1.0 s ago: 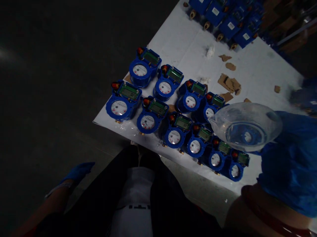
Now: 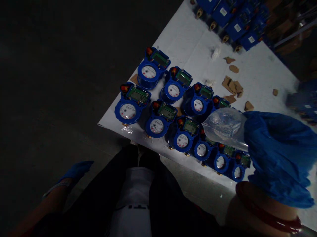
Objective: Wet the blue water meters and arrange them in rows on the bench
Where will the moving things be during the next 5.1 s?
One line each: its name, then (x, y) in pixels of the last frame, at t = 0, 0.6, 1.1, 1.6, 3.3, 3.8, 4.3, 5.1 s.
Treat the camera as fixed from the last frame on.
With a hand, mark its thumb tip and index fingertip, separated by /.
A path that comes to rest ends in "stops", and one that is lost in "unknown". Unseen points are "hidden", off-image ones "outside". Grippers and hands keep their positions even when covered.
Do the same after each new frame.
clear plastic measuring jug: (226, 127) (226, 126) (227, 125) hidden hidden hidden (194, 101) (193, 100)

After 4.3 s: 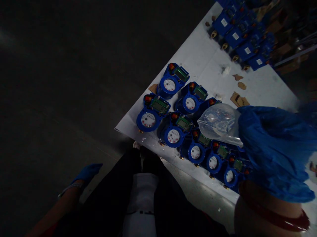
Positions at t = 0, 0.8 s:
right hand: (242, 114)/(237, 111) (232, 113)/(236, 110)

